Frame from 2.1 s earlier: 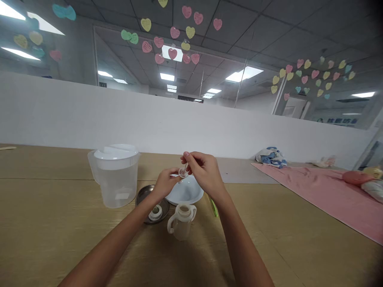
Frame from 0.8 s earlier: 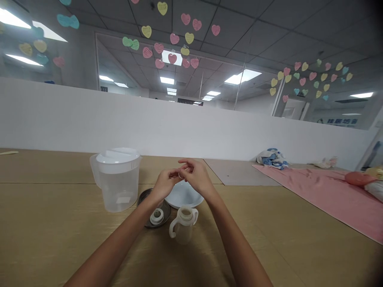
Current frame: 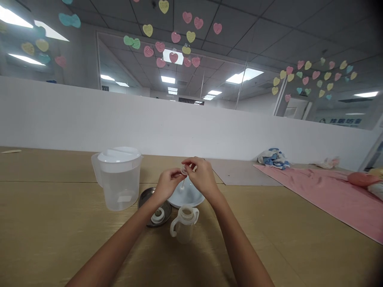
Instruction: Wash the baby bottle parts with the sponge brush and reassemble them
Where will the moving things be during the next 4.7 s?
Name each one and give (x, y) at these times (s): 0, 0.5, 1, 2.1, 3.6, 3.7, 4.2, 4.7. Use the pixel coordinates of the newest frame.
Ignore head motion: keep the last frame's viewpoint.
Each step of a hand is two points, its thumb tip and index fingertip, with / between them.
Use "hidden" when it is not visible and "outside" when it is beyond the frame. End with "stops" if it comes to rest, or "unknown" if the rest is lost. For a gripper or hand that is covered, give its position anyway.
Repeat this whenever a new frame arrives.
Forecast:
bottle straw with round disc: (184, 171) (187, 174) (183, 178) (181, 173) (182, 187) (179, 177) (178, 182) (189, 193)
thin wire straw brush: hidden (192, 171) (209, 158) (177, 195) stops
left hand: (187, 175)/(189, 175) (185, 177)/(189, 180) (183, 181)/(185, 183) (183, 177)/(185, 178) (179, 230)/(179, 207) (175, 225)/(176, 206) (163, 210)/(167, 204) (155, 211)/(161, 204)
right hand: (188, 167)/(181, 165) (199, 167)/(189, 173) (231, 155)/(227, 159) (182, 183)/(177, 177) (184, 188)/(178, 188) (184, 181)/(179, 181) (184, 188)/(180, 189) (189, 203)/(188, 197)

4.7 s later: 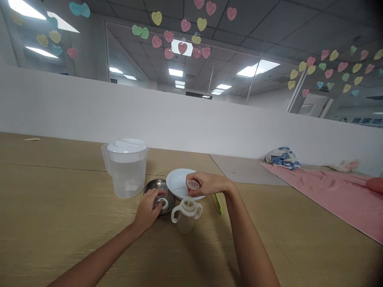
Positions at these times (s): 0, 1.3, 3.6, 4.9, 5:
white screw collar with nipple: (162, 203) (168, 189) (170, 188) (190, 201) (190, 201)
bottle straw with round disc: (193, 187) (190, 204) (190, 204) hidden hidden
left hand: (160, 201)/(166, 195) (158, 190)/(158, 189) (165, 195)/(164, 193) (179, 219)/(184, 204) (179, 219)/(184, 204)
right hand: (192, 196)/(191, 191) (165, 201)/(161, 191) unknown

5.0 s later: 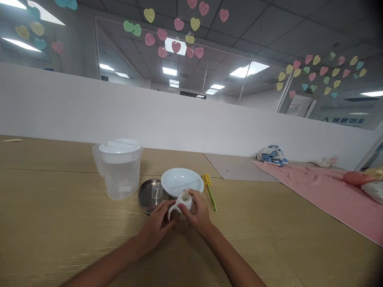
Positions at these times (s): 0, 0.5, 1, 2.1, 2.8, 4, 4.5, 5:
clear dome bottle cap: (157, 191) (157, 191) (157, 191) (157, 191) (157, 191) (174, 218) (196, 188) (186, 198)
left hand: (174, 218)/(179, 203) (175, 217)/(180, 204) (177, 223)/(179, 217) (178, 223)/(180, 217) (176, 221)/(176, 196) (165, 228)/(168, 226) (176, 220)/(174, 195) (173, 216)/(175, 195)
right hand: (181, 204)/(185, 194) (187, 203)/(183, 194) (190, 204)/(187, 190) (191, 208)/(189, 207) (194, 211)/(189, 209) (178, 231)/(176, 229) (195, 198)/(203, 184) (187, 206)/(190, 191)

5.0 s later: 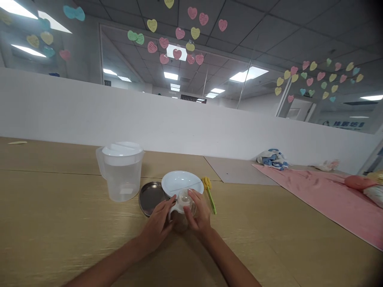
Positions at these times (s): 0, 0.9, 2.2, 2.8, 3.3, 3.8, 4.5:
clear dome bottle cap: (186, 200) (185, 200) (186, 197) (188, 195) (206, 185) (199, 186) (189, 192)
left hand: (173, 218)/(175, 197) (172, 218)/(177, 196) (176, 222)/(176, 196) (174, 222)/(179, 199) (176, 224)/(178, 199) stops
right hand: (187, 207)/(189, 193) (182, 209)/(189, 190) (182, 203)/(187, 189) (183, 199)/(189, 187) (200, 190)/(209, 177) (196, 189)/(203, 178) (191, 193)/(190, 190)

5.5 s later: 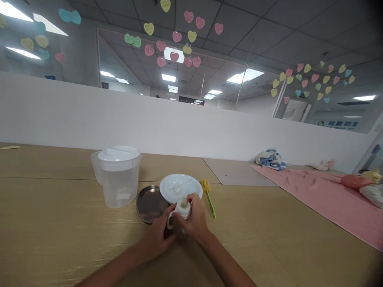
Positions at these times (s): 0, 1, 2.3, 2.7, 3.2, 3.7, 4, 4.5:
white screw collar with nipple: (183, 207) (186, 203) hidden (194, 185) (191, 185) (192, 189) (186, 187) (175, 192)
left hand: (177, 234)/(179, 204) (178, 231)/(178, 207) (182, 192)/(183, 196) (183, 194)/(184, 185) (194, 192)/(197, 180) (193, 196)/(199, 183) (186, 194)/(190, 183) (174, 194)/(174, 191)

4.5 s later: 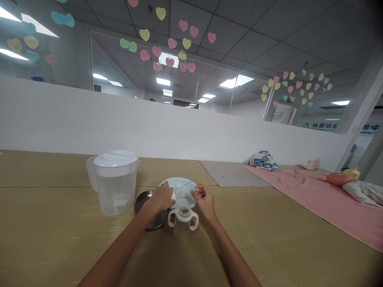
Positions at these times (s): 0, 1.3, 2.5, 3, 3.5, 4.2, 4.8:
clear plastic pitcher with white lid: (116, 183) (127, 183) hidden hidden (111, 196) stops
white screw collar with nipple: (173, 196) (180, 201) (180, 201) (180, 201) (180, 201) (186, 199) (185, 200)
yellow sponge brush with green handle: (202, 187) (204, 192) (207, 193) (205, 194) (208, 196) (203, 192) (204, 190)
left hand: (173, 198)/(173, 194) (110, 156)/(114, 163) unknown
right hand: (193, 191)/(194, 189) (208, 191)/(205, 188) (209, 194)/(206, 191) (206, 201)/(202, 196) (205, 206)/(202, 204) (206, 207)/(202, 200) (205, 202)/(202, 197)

